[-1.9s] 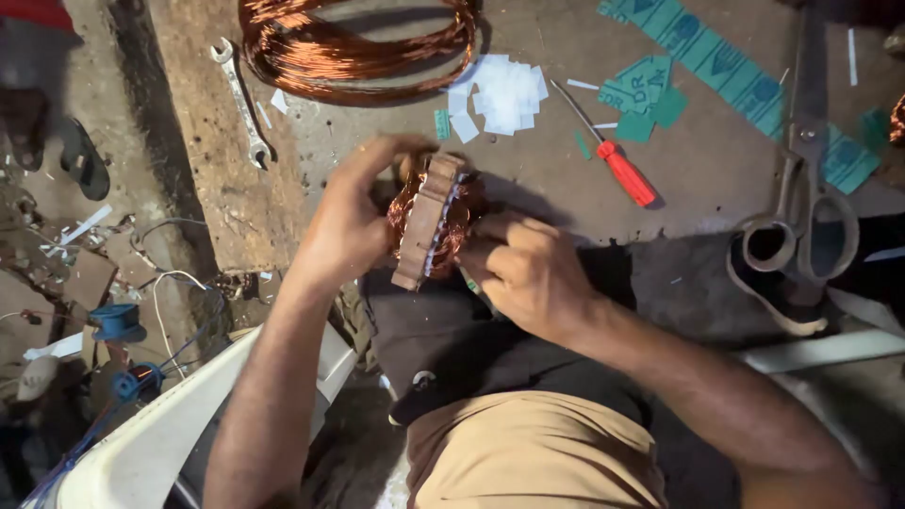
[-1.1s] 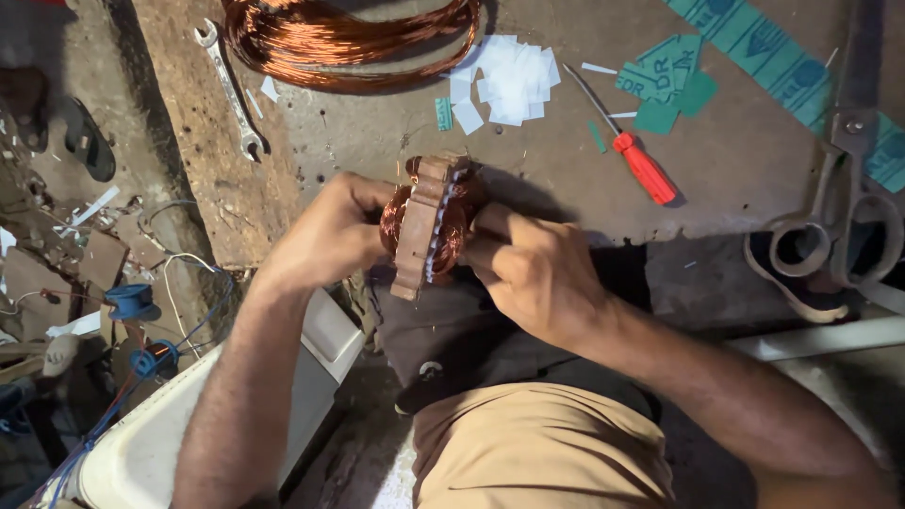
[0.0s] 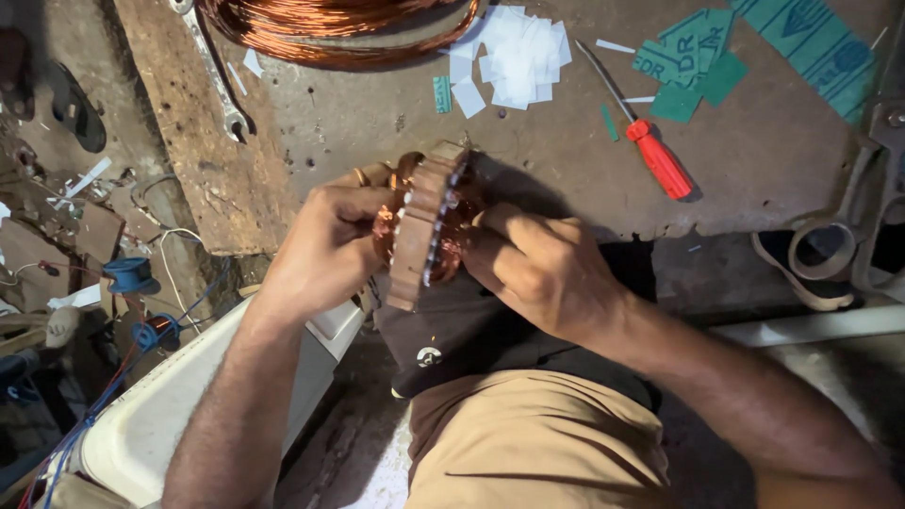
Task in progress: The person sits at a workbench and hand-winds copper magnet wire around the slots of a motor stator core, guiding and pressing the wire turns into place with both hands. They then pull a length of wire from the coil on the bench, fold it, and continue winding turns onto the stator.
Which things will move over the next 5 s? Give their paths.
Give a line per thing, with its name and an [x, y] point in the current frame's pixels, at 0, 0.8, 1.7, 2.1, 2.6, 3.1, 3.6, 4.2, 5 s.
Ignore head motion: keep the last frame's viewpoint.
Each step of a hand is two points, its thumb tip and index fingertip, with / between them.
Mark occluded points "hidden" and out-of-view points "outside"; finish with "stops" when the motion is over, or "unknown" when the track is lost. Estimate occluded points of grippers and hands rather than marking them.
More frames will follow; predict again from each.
motor stator with copper windings: [423, 225] [424, 209] [411, 215] [413, 222] [416, 241] [415, 246] [425, 245] [440, 237] [435, 231]
left hand: [404, 237]/[428, 214] [398, 224]/[415, 201] [419, 226]/[425, 213] [397, 238]/[420, 211] [415, 240]/[417, 218] [407, 245]/[406, 228] [410, 238]/[401, 233] [412, 233]/[414, 219] [381, 234]/[399, 211]
right hand: [491, 265]/[514, 267] [472, 247]/[467, 232] [462, 252]/[484, 233] [455, 253]/[456, 225] [460, 265]/[447, 239] [457, 264]/[452, 246] [455, 267]/[449, 242] [465, 272]/[460, 237] [465, 277]/[474, 233]

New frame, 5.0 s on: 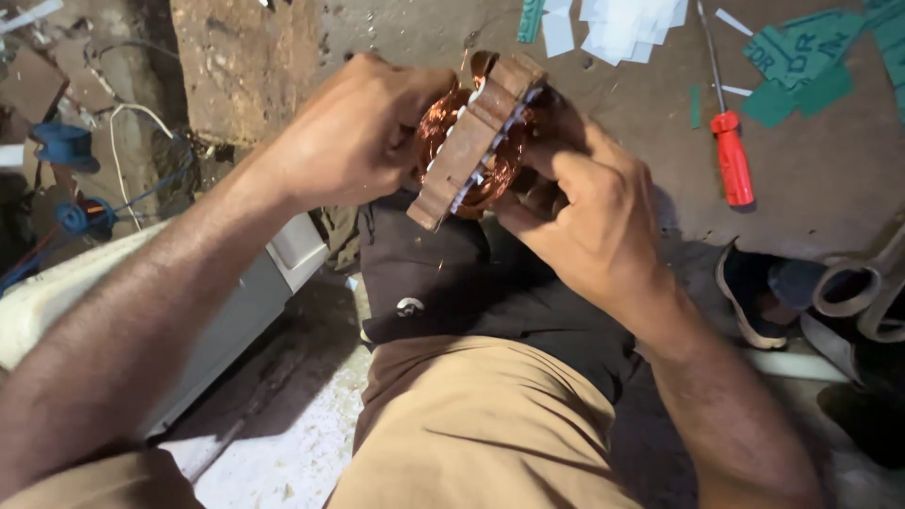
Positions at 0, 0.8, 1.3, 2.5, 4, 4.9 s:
motor stator with copper windings: [475, 143] [482, 142] [480, 134] [487, 125] [500, 118] [484, 130]
white insulation paper piece: [557, 34] [557, 34] [557, 34] [570, 16] [526, 279] hidden
left hand: [411, 131]/[441, 110] [446, 139]/[450, 109] [459, 133]/[504, 73] [459, 119]/[498, 68] [428, 267]/[435, 261] [455, 126]/[483, 93]
right hand: [493, 201]/[519, 154] [493, 178]/[538, 178] [504, 189]/[502, 172] [577, 98]/[564, 33] [535, 301]/[541, 288] [499, 180]/[520, 179]

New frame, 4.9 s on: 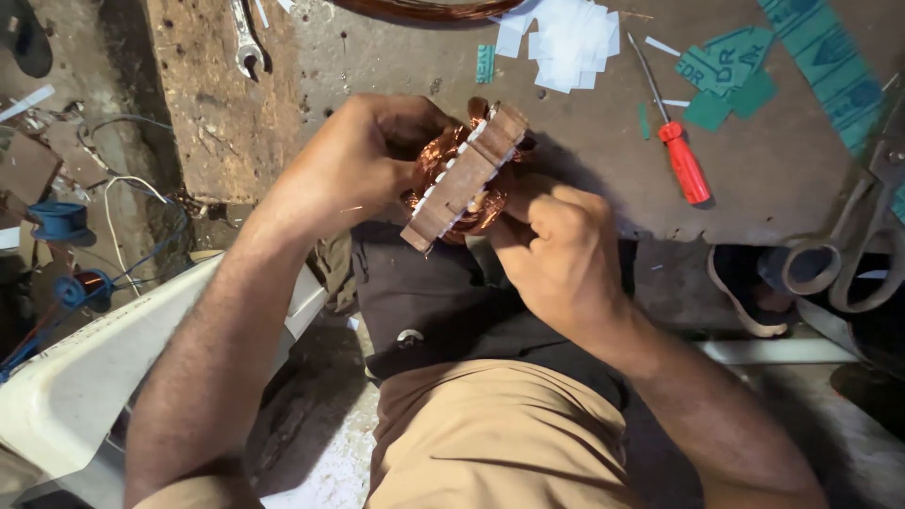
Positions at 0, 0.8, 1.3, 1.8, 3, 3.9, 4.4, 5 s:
motor stator with copper windings: [464, 178] [469, 179] [457, 178] [464, 182] [455, 168] [455, 164] [433, 156] [447, 159]
left hand: [437, 176]/[459, 143] [449, 164]/[462, 146] [449, 168]/[454, 126] [436, 167]/[451, 139] [447, 162]/[459, 135] [421, 174]/[456, 126] [437, 168]/[430, 86] [414, 141]/[452, 40]
right hand: [483, 218]/[501, 215] [492, 219]/[494, 200] [498, 215]/[524, 212] [478, 220]/[490, 213] [489, 210]/[488, 197] [491, 216]/[488, 209] [529, 168]/[538, 155] [493, 153]/[508, 134]

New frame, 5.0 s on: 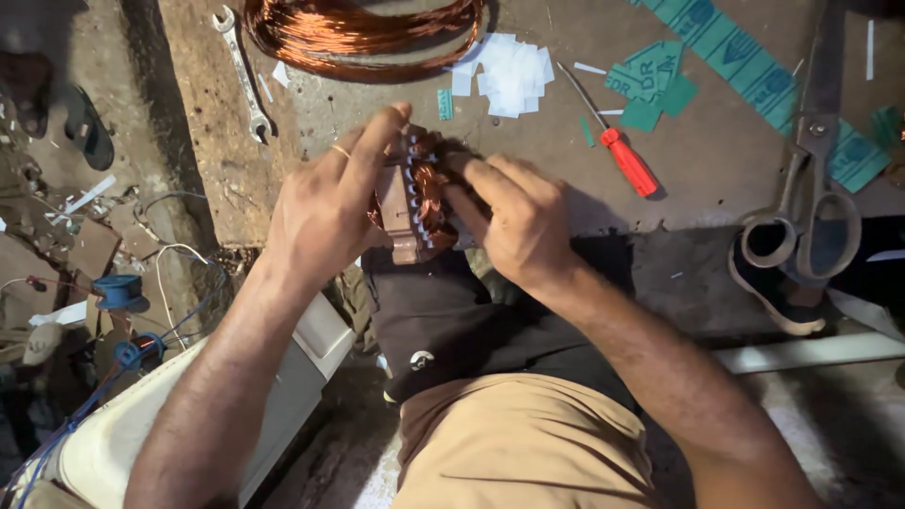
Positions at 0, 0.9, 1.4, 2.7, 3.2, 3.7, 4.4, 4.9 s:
left hand: [388, 183]/[393, 99] [391, 198]/[395, 108] [395, 183]/[409, 110] [426, 186]/[422, 111] [421, 194]/[418, 115] [425, 185]/[417, 120] [418, 162]/[422, 131] [418, 166]/[418, 122]
right hand: [452, 184]/[460, 166] [452, 189]/[461, 166] [450, 187]/[466, 173] [462, 186]/[478, 167] [457, 197]/[478, 174] [454, 185]/[465, 164] [458, 176]/[458, 167] [471, 180]/[464, 169]

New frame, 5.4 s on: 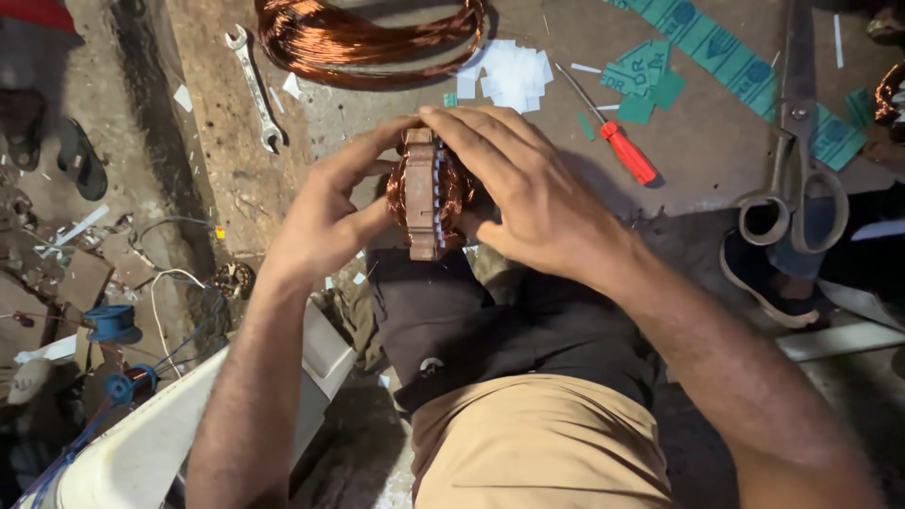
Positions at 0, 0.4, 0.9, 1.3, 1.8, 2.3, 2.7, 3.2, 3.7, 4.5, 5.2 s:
left hand: [401, 194]/[412, 115] [393, 198]/[407, 126] [400, 182]/[421, 200] [405, 184]/[422, 198] [407, 176]/[417, 196] [407, 179]/[409, 205] [407, 176]/[415, 197] [408, 179]/[419, 188] [413, 184]/[420, 195] [420, 195]/[421, 207] [415, 197]/[423, 187]
right hand: [474, 219]/[431, 105] [481, 167]/[430, 126] [474, 195]/[480, 167] [487, 212]/[477, 198] [469, 219]/[467, 204] [473, 225]/[474, 210] [472, 225]/[478, 209] [472, 248]/[470, 234] [491, 231]/[488, 218] [512, 208]/[483, 187] [499, 195]/[484, 186]

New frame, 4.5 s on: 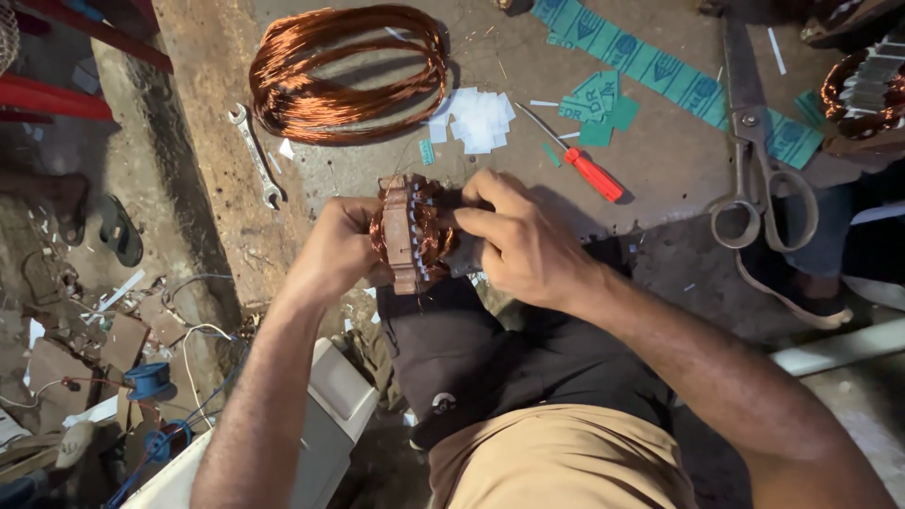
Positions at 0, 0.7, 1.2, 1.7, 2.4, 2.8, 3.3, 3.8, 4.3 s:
left hand: [408, 229]/[410, 240] [405, 231]/[411, 221] [399, 239]/[407, 205] [391, 238]/[399, 207] [391, 238]/[402, 217] [394, 242]/[408, 218] [398, 240]/[401, 220] [393, 227]/[392, 215] [388, 212]/[388, 203]
right hand: [493, 235]/[462, 217] [476, 224]/[459, 217] [459, 237]/[469, 224] [466, 219]/[461, 212] [460, 217]/[463, 214] [462, 218]/[460, 212] [454, 208]/[460, 199] [442, 227]/[458, 222] [439, 221]/[463, 208]

